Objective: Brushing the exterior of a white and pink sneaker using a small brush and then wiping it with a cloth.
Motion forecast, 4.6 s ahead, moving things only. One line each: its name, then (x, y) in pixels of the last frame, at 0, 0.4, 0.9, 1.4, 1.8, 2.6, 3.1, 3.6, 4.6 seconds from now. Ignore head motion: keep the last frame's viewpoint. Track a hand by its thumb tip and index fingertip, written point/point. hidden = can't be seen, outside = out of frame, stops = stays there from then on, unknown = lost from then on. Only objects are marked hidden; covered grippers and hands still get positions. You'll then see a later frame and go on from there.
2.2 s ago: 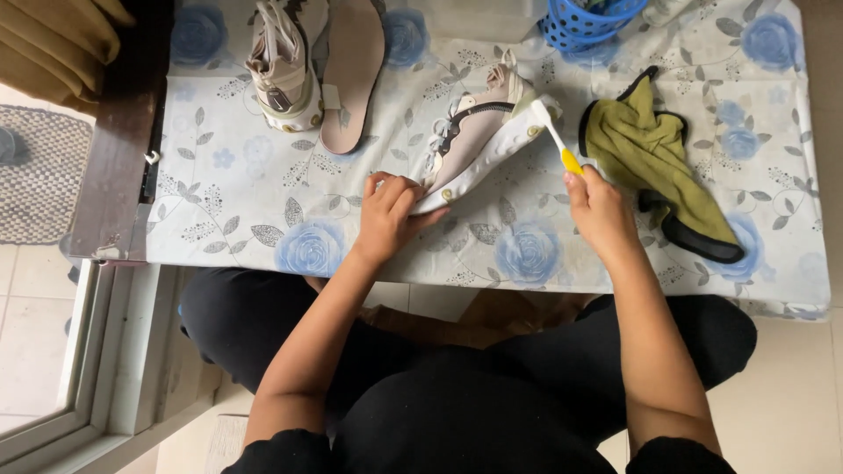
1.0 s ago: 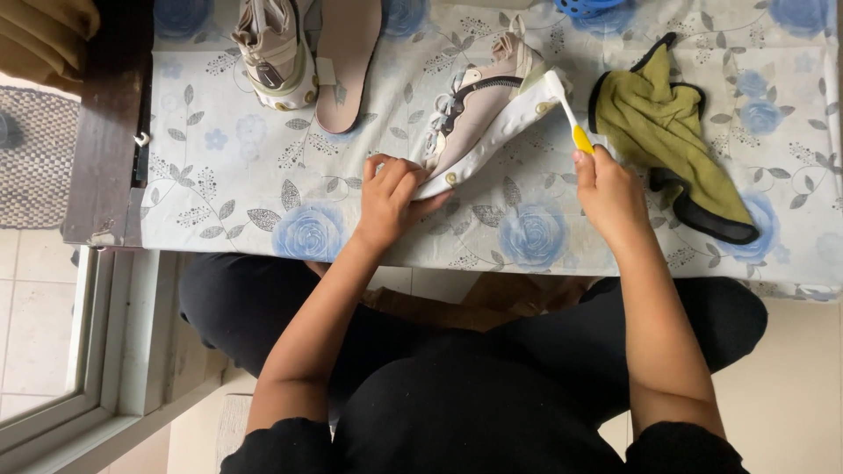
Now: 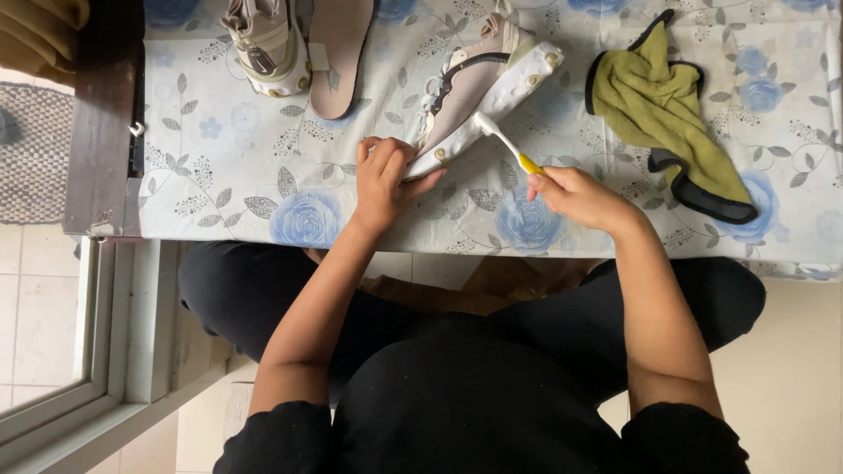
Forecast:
yellow and white toothbrush: (518, 154) (542, 130) (521, 157) (560, 111) (514, 160) (528, 138) (499, 181) (538, 133) (540, 134)
right hand: (535, 175)/(541, 202) (551, 154)/(562, 173) (539, 178)/(540, 201) (563, 136)/(571, 138) (532, 176)/(529, 205) (537, 164)/(544, 171) (516, 201)/(520, 207) (549, 159)/(556, 168) (554, 153)/(553, 173)

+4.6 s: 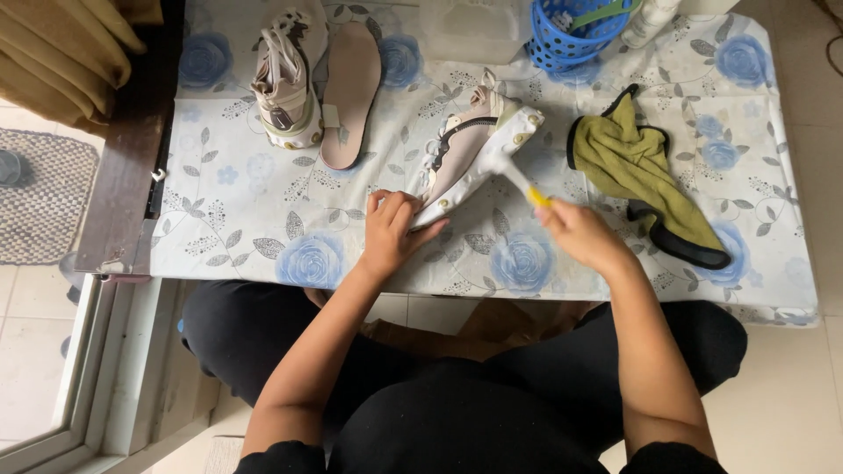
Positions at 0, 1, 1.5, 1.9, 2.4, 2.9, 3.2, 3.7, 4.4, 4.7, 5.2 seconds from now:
yellow and white toothbrush: (529, 191) (508, 203) (512, 204) (522, 204) (542, 174) (545, 172) (556, 163) (521, 192) (547, 161) (533, 170) (540, 177)
right hand: (542, 208)/(543, 226) (521, 218)/(520, 240) (534, 217)/(531, 227) (537, 221)/(535, 234) (544, 199)/(548, 214) (552, 196)/(561, 199) (558, 188)/(567, 198) (535, 210)/(531, 227) (548, 189)/(559, 186) (540, 195)/(545, 199) (544, 201)/(554, 195)

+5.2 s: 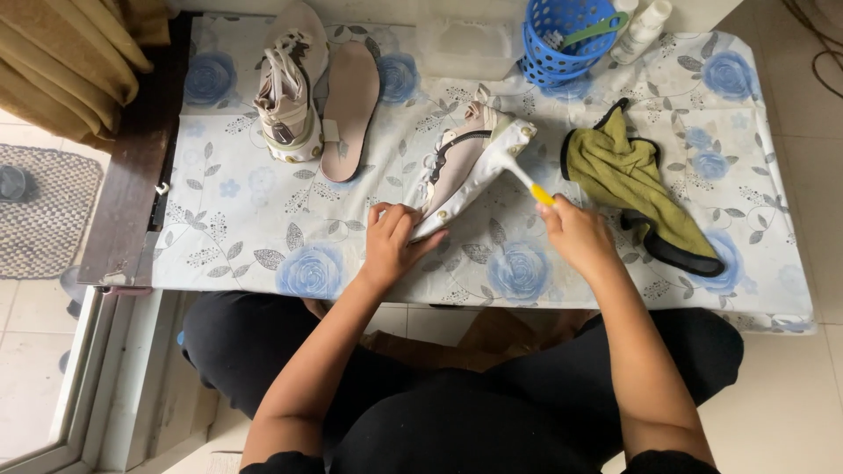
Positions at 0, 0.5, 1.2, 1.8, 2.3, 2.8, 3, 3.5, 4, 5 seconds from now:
yellow and white toothbrush: (533, 187) (512, 211) (544, 179) (580, 93) (573, 24) hidden hidden hidden hidden hidden
green cloth with black trim: (635, 186) (635, 186) (635, 186) (635, 186) (635, 186) (635, 186) (620, 205) (617, 194) (483, 214) (489, 236)
right hand: (538, 210)/(547, 205) (523, 226)/(523, 231) (546, 203)/(555, 206) (580, 125)/(587, 121) (589, 92)/(626, 49) (597, 173)/(626, 152) (592, 161)/(614, 133) (621, 173)/(629, 168) (532, 228)/(552, 234) (464, 231)/(440, 221)

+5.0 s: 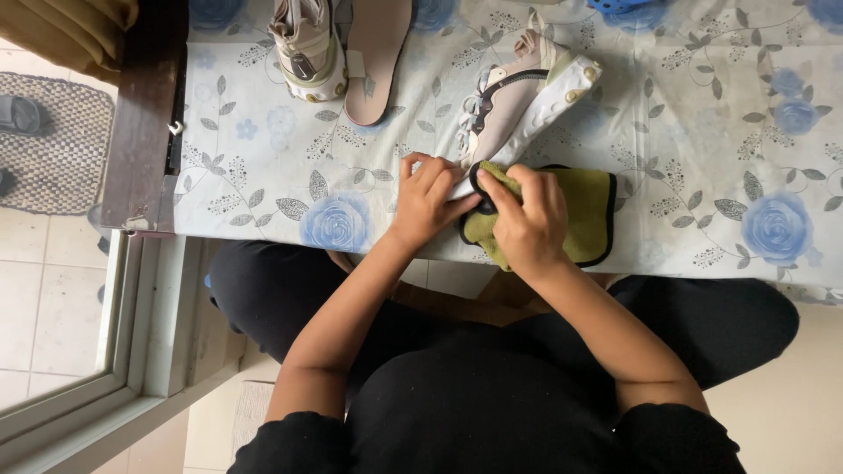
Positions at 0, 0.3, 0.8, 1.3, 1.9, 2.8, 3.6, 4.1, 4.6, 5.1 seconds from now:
green cloth with black trim: (560, 216) (564, 215) (563, 214) (561, 211) (559, 205) (559, 210) (565, 196) (564, 203) (573, 180) (568, 191)
left hand: (487, 190)/(462, 176) (486, 191)/(464, 175) (486, 189)/(462, 176) (487, 191)/(461, 178) (488, 191)/(464, 179) (489, 194)/(467, 178) (489, 198)/(473, 182) (489, 199)/(472, 180) (490, 199)/(471, 182) (492, 212)/(474, 190)
right hand: (504, 184)/(477, 171) (503, 186)/(479, 170) (524, 176)/(487, 167) (540, 155)/(508, 140) (575, 142)/(544, 119) (555, 162)/(528, 140) (550, 138)/(526, 131) (543, 147)/(520, 144) (598, 107)/(600, 83) (560, 137)/(549, 113)

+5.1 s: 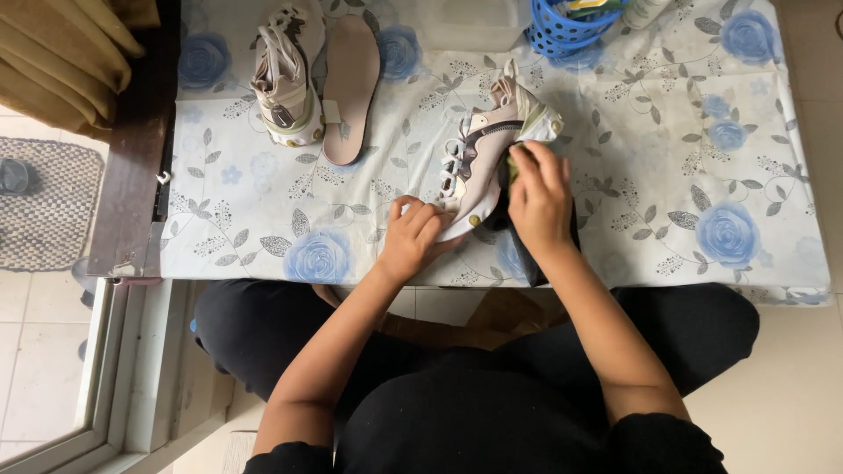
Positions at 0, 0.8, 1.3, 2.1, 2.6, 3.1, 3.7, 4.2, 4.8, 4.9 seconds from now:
white and pink sneaker: (491, 154) (479, 144) (479, 147) (475, 145) (479, 147) (477, 152) (483, 146) stops
green cloth with black trim: (529, 211) (538, 219) (529, 214) (524, 207) (533, 206) (528, 195) (561, 177) (543, 191) stops
left hand: (469, 238)/(451, 218) (451, 209)/(426, 201) (451, 213)/(426, 205) (449, 208)/(423, 201) (455, 218)/(430, 214) (456, 223)/(431, 218) (459, 221)/(433, 215) (456, 217)/(433, 212) (458, 221)/(435, 214) (459, 224)/(435, 215)
right hand: (524, 168)/(511, 148) (569, 174)/(557, 162) (526, 174)/(520, 153) (537, 163)/(541, 137) (504, 188)/(498, 164) (537, 144)/(536, 112) (618, 108)/(619, 77) (495, 176)/(491, 166) (542, 96)/(541, 97) (545, 97)/(540, 97)

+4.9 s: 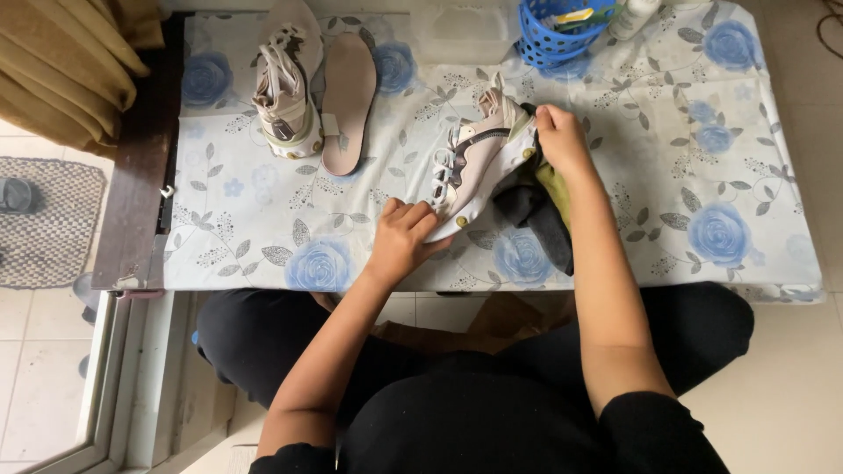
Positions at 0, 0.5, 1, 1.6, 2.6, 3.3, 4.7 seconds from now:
white and pink sneaker: (482, 161) (476, 155) (468, 157) (479, 159) (482, 163) (469, 156) (450, 154)
green cloth with black trim: (540, 198) (536, 194) (534, 179) (538, 186) (537, 192) (501, 218) (526, 221)
left hand: (459, 234)/(437, 225) (455, 224)/(433, 220) (445, 220)/(425, 212) (455, 228)/(437, 221) (454, 234)/(435, 224) (448, 222)/(424, 219) (439, 217)/(419, 212)
right hand: (537, 111)/(531, 111) (530, 127)/(532, 109) (565, 155)/(571, 138) (549, 128)/(517, 112) (584, 150)/(596, 99) (513, 185)/(503, 179) (479, 172)/(478, 166)

